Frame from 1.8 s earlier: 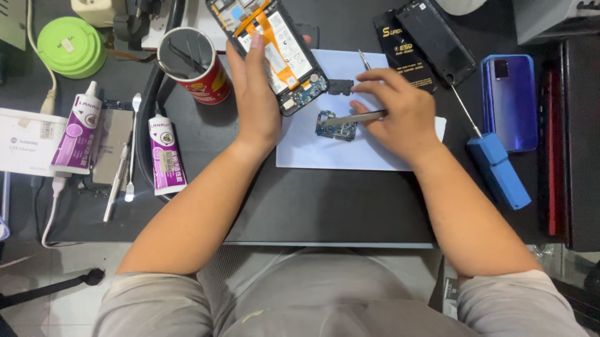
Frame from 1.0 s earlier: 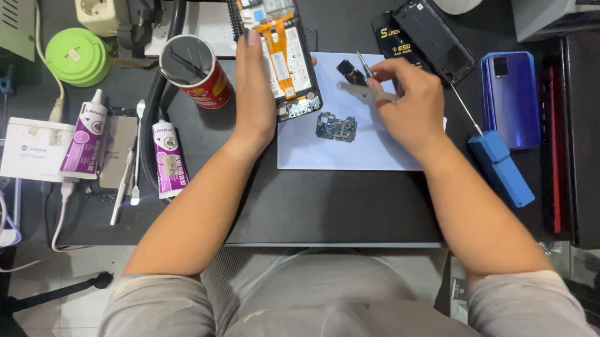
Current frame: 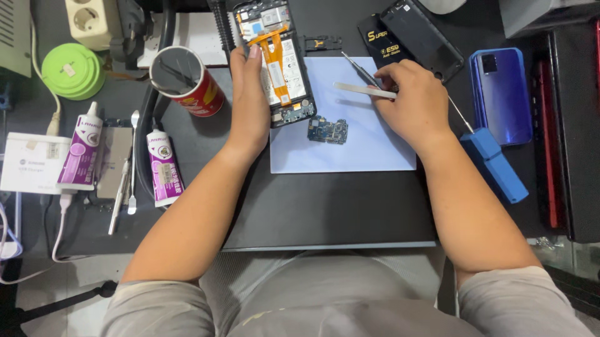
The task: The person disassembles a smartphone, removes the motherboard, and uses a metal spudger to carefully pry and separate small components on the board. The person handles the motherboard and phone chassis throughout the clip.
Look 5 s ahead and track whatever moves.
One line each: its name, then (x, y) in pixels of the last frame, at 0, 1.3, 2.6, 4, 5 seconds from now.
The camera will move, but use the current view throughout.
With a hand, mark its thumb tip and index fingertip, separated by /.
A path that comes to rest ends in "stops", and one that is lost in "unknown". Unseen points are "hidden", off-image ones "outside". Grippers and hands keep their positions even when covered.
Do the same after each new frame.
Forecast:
opened smartphone chassis: (277, 62) (277, 63) (292, 61) (310, 102) (306, 108)
small charging sub-board: (295, 112) (309, 107) (338, 93) (361, 95) (349, 101)
long metal tweezers: (377, 92) (380, 59) stops
left hand: (253, 52)/(263, 40) (264, 57)/(262, 46) (284, 72)/(282, 44) (332, 132)/(328, 71) (347, 119)/(321, 101)
right hand: (374, 92)/(378, 77) (351, 100)/(367, 77) (335, 122)/(362, 67) (359, 104)/(372, 77) (354, 119)/(356, 97)

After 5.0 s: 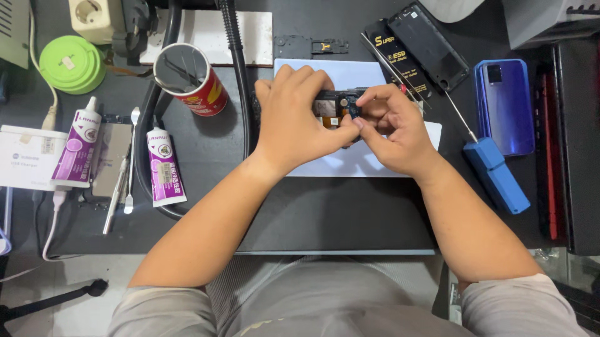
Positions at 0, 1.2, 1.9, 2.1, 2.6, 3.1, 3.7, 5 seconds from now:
opened smartphone chassis: (309, 110) (307, 103) (303, 99) (303, 100) (306, 100) (304, 99) (298, 78) (335, 143)
blue motherboard: (336, 137) (336, 137) (336, 137) (336, 137) (336, 137) (336, 137) (336, 137) (383, 70)
small charging sub-board: (352, 106) (355, 92) (352, 88) (354, 88) (359, 91) (375, 74) hidden (443, 68)
left hand: (350, 123)/(325, 104) (323, 126)/(334, 70) (318, 120)/(334, 62) (315, 115)/(334, 65) (316, 112)/(337, 64) (322, 118)/(328, 58) (321, 92)/(286, 28) (353, 174)/(360, 122)
right hand: (357, 124)/(360, 101) (354, 105)/(362, 93) (352, 103)/(360, 96) (356, 101)/(363, 96) (363, 98)/(369, 98) (379, 87)/(379, 69) (346, 154)/(356, 118) (378, 85)/(429, 73)

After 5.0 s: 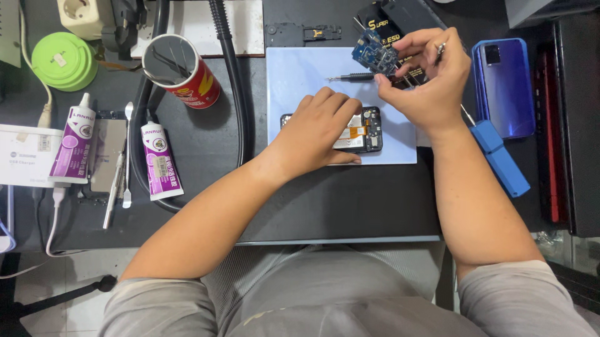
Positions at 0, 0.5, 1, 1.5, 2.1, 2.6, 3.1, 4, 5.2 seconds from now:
blue motherboard: (376, 54) (366, 63) (349, 86) (330, 64) (327, 60) (335, 73) (337, 79) (345, 78) (347, 74)
small charging sub-board: (440, 51) (427, 66) (408, 88) (395, 82) (390, 73) hidden hidden (394, 95) (399, 94)
left hand: (352, 164)/(356, 110) (354, 163)/(353, 118) (335, 114)/(322, 59) (328, 92)/(317, 44) (323, 86)/(311, 36) (327, 97)/(323, 50) (329, 101)/(326, 58) (331, 103)/(329, 52) (331, 100)/(328, 51)
right hand: (375, 72)/(426, 57) (369, 81)/(419, 69) (358, 102)/(404, 90) (385, 91)/(394, 84) (378, 71)/(376, 68) (388, 73)/(389, 72) (381, 101)/(371, 95) (355, 101)/(372, 62) (360, 96)/(374, 57)

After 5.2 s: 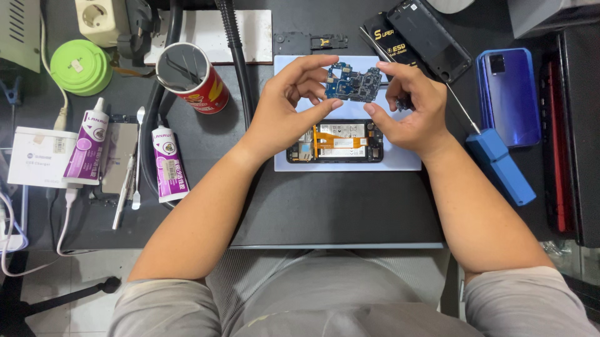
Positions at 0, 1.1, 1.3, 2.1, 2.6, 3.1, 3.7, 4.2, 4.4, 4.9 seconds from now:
blue motherboard: (352, 82) (355, 82) (354, 82) (355, 83) (353, 90) (308, 45) (322, 58) (327, 71) (329, 77) (321, 77)
small charging sub-board: (404, 102) (403, 103) (403, 103) (403, 106) (400, 110) (380, 110) (358, 109) stops
long metal tweezers: (384, 54) (384, 54) (384, 54) (384, 54) (384, 54) (384, 54) (391, 60) (398, 46) (438, 28) (446, 49)
left hand: (337, 107)/(334, 59) (338, 106)/(337, 58) (337, 107)/(338, 58) (337, 106)/(336, 62) (333, 100)/(334, 70) (296, 62)/(282, 35) (310, 70)/(299, 43) (317, 75)/(320, 62) (320, 79)/(323, 69) (317, 70)/(325, 64)
right hand: (366, 103)/(380, 66) (368, 103)/(379, 66) (367, 102)/(379, 66) (369, 102)/(381, 67) (366, 105)/(377, 73) (363, 106)/(365, 100) (398, 66)/(406, 60) (402, 49)/(406, 51) (427, 27)/(434, 24) (397, 48)/(414, 23)

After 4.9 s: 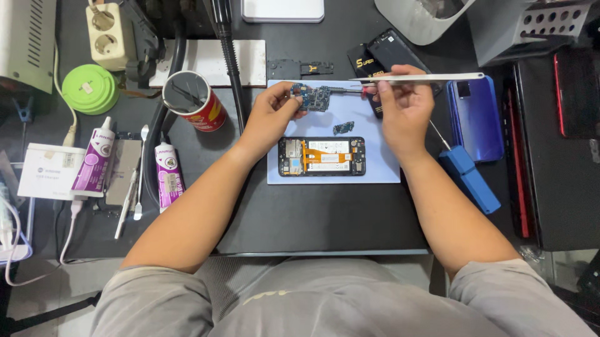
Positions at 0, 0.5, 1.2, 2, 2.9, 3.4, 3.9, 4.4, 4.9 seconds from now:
blue motherboard: (310, 97) (306, 98) (303, 100) (298, 103) (303, 109) (304, 110) (296, 101) (302, 101) (310, 108)
long metal tweezers: (417, 78) (393, 87) (386, 78) (381, 85) (386, 94) (385, 97) (392, 88) (393, 87) (381, 108)
left hand: (307, 92)/(314, 86) (304, 97)/(303, 91) (308, 106)/(304, 97) (306, 108)/(306, 97) (312, 118)/(310, 102) (314, 118)/(312, 102) (307, 107)/(296, 91) (313, 120)/(304, 83) (317, 126)/(314, 91)
right hand: (378, 73)/(392, 53) (401, 65)/(377, 65) (364, 80)/(373, 62) (358, 90)/(361, 76) (347, 104)/(355, 91) (346, 106)/(355, 94) (355, 97)/(360, 87) (360, 93)/(362, 85) (343, 115)/(351, 102)

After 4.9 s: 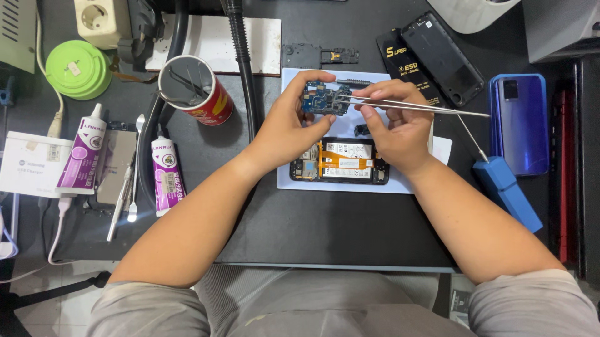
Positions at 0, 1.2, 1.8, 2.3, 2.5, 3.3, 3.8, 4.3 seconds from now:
long metal tweezers: (412, 107) (413, 109) (413, 107) (413, 107) (412, 108) (421, 99) (436, 98) (436, 94)
left hand: (333, 120)/(332, 80) (334, 121)/(333, 84) (335, 121)/(333, 82) (333, 123)/(333, 85) (331, 123)/(333, 85) (321, 103)/(327, 76) (322, 105)/(317, 72) (324, 104)/(324, 82)
right hand: (363, 109)/(374, 96) (362, 111)/(372, 98) (363, 111)/(373, 98) (362, 110)/(372, 97) (360, 110)/(370, 97) (373, 98)/(382, 87) (384, 97)/(402, 85) (383, 97)/(398, 85)

